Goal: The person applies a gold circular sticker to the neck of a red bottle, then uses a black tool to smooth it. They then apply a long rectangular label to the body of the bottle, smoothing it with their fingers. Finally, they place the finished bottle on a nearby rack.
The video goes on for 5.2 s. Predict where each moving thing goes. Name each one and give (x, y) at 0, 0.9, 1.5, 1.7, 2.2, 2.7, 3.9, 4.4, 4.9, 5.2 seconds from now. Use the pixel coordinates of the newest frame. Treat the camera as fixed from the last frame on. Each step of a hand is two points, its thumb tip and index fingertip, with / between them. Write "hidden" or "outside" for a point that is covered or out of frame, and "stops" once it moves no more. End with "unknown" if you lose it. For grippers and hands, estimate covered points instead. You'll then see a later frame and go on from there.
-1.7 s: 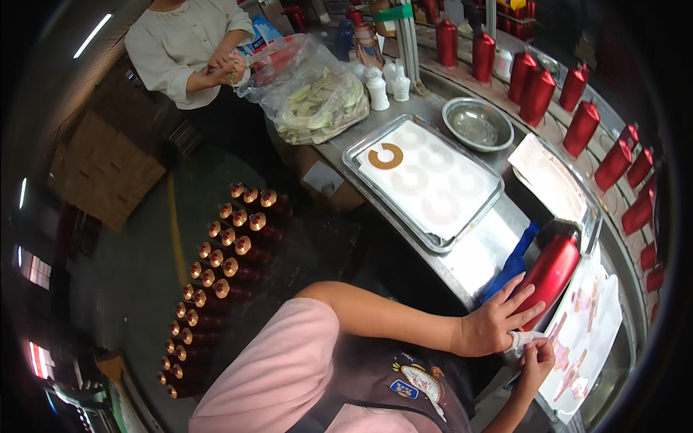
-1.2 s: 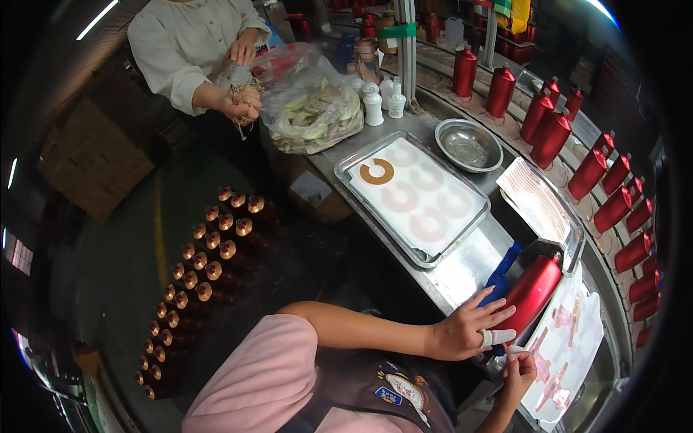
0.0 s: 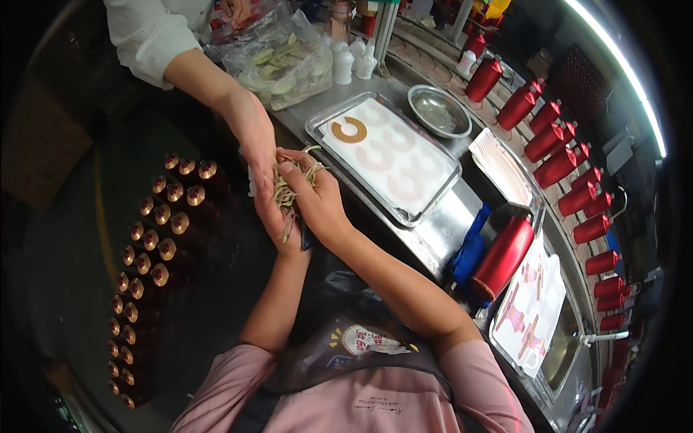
red bottle: (504, 258) (504, 258) (504, 258) (504, 258) (504, 258) (504, 258) (485, 194) (479, 185) (483, 189) (488, 194)
thin gold strip decal: (483, 290) (483, 290) (483, 290) (483, 290) (483, 290) (459, 227) (466, 227) stops
bunch of vegetable scraps: (290, 189) (455, 341) (485, 355) (485, 355) hidden hidden hidden hidden hidden hidden
black scraper tool: (305, 236) (411, 373) (436, 401) (456, 400) hidden hidden hidden hidden hidden hidden
left hand: (255, 179)/(271, 152) (485, 347)/(463, 357) (471, 357)/(458, 352) (459, 349)/(454, 345) (429, 240)/(446, 234) (414, 234)/(434, 213) (422, 237)/(443, 224) (442, 246)/(462, 236) (446, 240)/(468, 202) (421, 244)/(440, 218)
right hand: (284, 165)/(278, 155) (472, 361)/(468, 349) (462, 399)/(459, 396) (485, 396)/(476, 393) (483, 277)/(494, 260) (457, 253)/(463, 252) (476, 253)/(476, 261) (476, 258)/(474, 268) (464, 260)/(465, 266) (472, 256)/(473, 263)

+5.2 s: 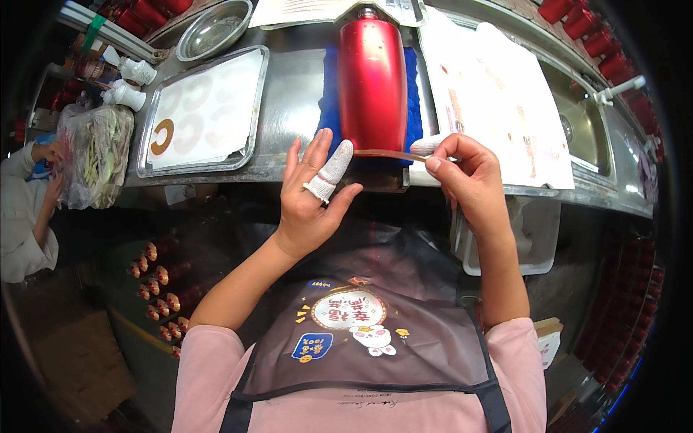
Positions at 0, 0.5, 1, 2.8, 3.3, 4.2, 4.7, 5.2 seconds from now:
black scraper tool: hidden (451, 215) (446, 224) (452, 218) (452, 221) (450, 218) (442, 220) (406, 221)
left hand: (357, 187)/(351, 147) (358, 178)/(370, 150) (375, 164)/(357, 106) (379, 175)/(401, 148) (363, 182)/(351, 137) (369, 174)/(395, 152) (370, 171)/(361, 127) (358, 185)/(362, 153)
right hand: (426, 159)/(434, 166) (428, 155)/(435, 163) (415, 161)/(422, 165) (424, 155)/(430, 162) (419, 157)/(425, 164) (422, 153)/(425, 159) (412, 154)/(418, 163) (387, 154)/(414, 140)

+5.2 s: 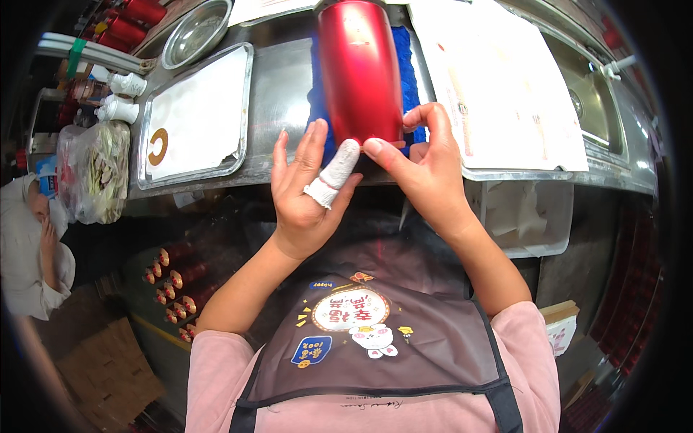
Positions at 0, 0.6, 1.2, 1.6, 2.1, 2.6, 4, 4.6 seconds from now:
thin gold strip decal: (388, 145) (370, 148) (382, 150) (358, 153) (388, 149) hidden (363, 149) (375, 149)
black scraper tool: (405, 213) (415, 230) (396, 221) (382, 213) (384, 217) (383, 216) hidden hidden
left hand: (352, 178)/(351, 144) (382, 154)/(355, 87) (348, 182)/(337, 146) (347, 183)/(340, 147) (348, 183)/(345, 148) (347, 178)/(351, 145) (374, 150)/(342, 93) (350, 153)/(334, 95)
right hand: (379, 143)/(408, 125) (408, 166)/(404, 130) (353, 148)/(393, 105) (375, 149)/(392, 108) (378, 147)/(390, 113) (375, 147)/(390, 111) (402, 194)/(401, 162) (365, 198)/(344, 170)

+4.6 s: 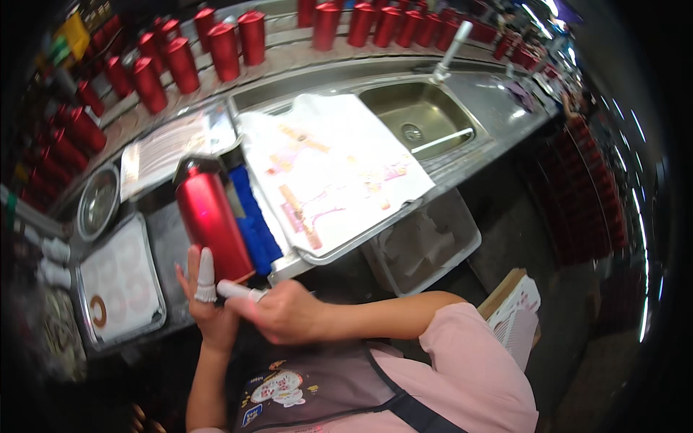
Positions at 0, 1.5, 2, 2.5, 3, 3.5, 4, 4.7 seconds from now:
pink and gold label decal: (298, 143) (316, 130) (304, 120) (392, 120) (397, 123) (332, 103) (210, 257) (194, 262)
black scraper tool: hidden (358, 116) (336, 115) (428, 135) (429, 138) (408, 94) (318, 218) (312, 291)
left hand: (233, 285)/(204, 250) (194, 326)/(170, 313) (189, 327)/(163, 312) (180, 315)/(159, 300) (166, 308)/(166, 300) (199, 251)/(200, 218) (216, 263)/(208, 232) (167, 240)/(146, 193)
right hand: (255, 313)/(230, 300) (323, 107)/(323, 93) (310, 100)/(312, 96) (414, 117)/(419, 117) (410, 113)/(411, 114) (350, 57)/(357, 63) (223, 181)/(240, 179) (257, 248)/(262, 249)

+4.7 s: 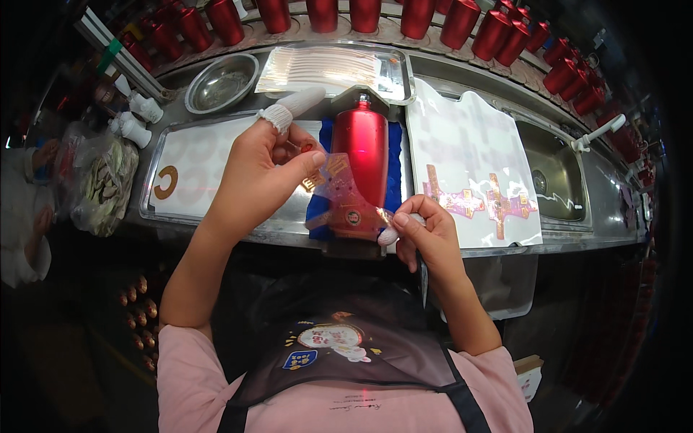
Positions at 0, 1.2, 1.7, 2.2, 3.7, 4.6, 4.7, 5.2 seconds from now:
pink and gold label decal: (346, 197) (363, 173) (364, 172) (362, 172) (361, 173) (360, 169) (360, 169) (366, 172)
black scraper tool: (423, 279) hidden hidden (430, 240) (425, 234) hidden hidden hidden
left hand: (320, 158)/(315, 99) (341, 202)/(311, 146) (335, 203)/(313, 159) (358, 242)/(331, 152) (347, 212)/(322, 141) (347, 206)/(321, 145) (347, 205)/(319, 144) (349, 212)/(315, 145)
right hand: (397, 214)/(398, 216) (370, 213)/(375, 152) (364, 198)/(366, 140) (379, 218)/(387, 142) (381, 216)/(388, 143) (373, 214)/(381, 153) (376, 212)/(384, 152) (374, 206)/(377, 149)

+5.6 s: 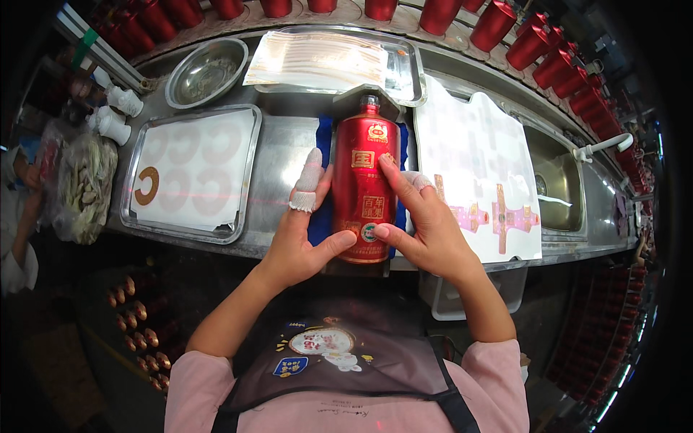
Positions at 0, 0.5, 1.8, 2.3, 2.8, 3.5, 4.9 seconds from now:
left hand: (354, 239)/(317, 158) (357, 243)/(320, 159) (357, 239)/(317, 156) (344, 218)/(322, 157) (343, 218)/(315, 154) (355, 235)/(321, 159) (364, 233)/(352, 158)

